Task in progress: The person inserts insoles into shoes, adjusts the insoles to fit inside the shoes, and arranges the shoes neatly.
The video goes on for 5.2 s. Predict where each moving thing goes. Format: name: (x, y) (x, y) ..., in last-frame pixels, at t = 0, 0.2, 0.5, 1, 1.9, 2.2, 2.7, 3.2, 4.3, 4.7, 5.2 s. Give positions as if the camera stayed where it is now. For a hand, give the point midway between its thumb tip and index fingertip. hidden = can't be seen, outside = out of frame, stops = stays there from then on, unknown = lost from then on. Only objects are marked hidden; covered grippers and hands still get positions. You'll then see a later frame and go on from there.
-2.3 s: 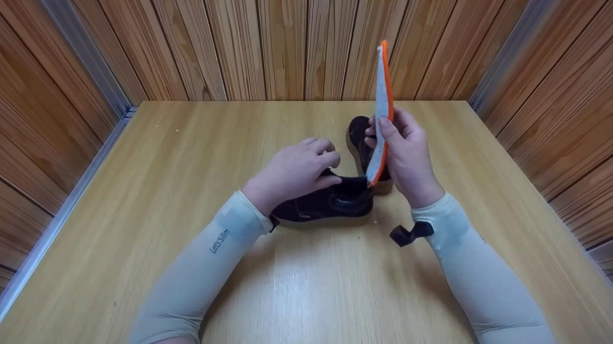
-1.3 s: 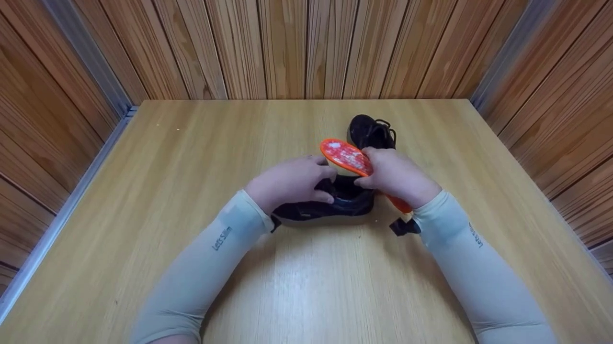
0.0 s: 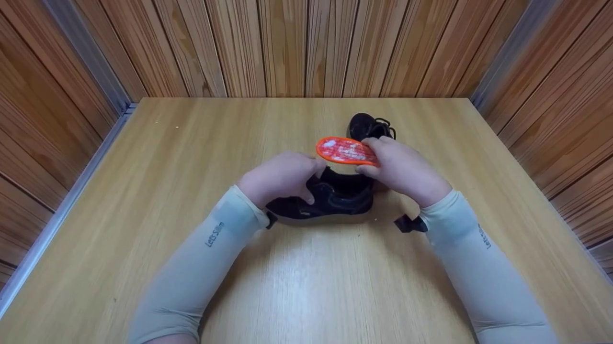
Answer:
orange patterned insole: (362, 156) (364, 157) (372, 162) (379, 174) (365, 178) stops
right hand: (364, 158) (364, 161) (375, 166) (379, 180) (369, 183) (368, 183) (367, 183) (366, 182) (376, 184) stops

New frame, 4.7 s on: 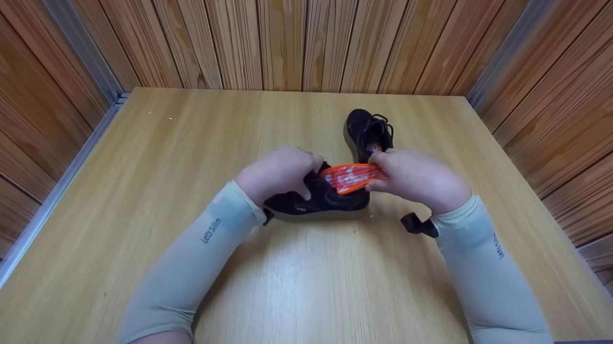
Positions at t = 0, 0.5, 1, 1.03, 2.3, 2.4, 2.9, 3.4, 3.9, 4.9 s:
right hand: (373, 180) (372, 182) (366, 181) (366, 181) (370, 181) (370, 180) (370, 182) (366, 182) (360, 183) (366, 183)

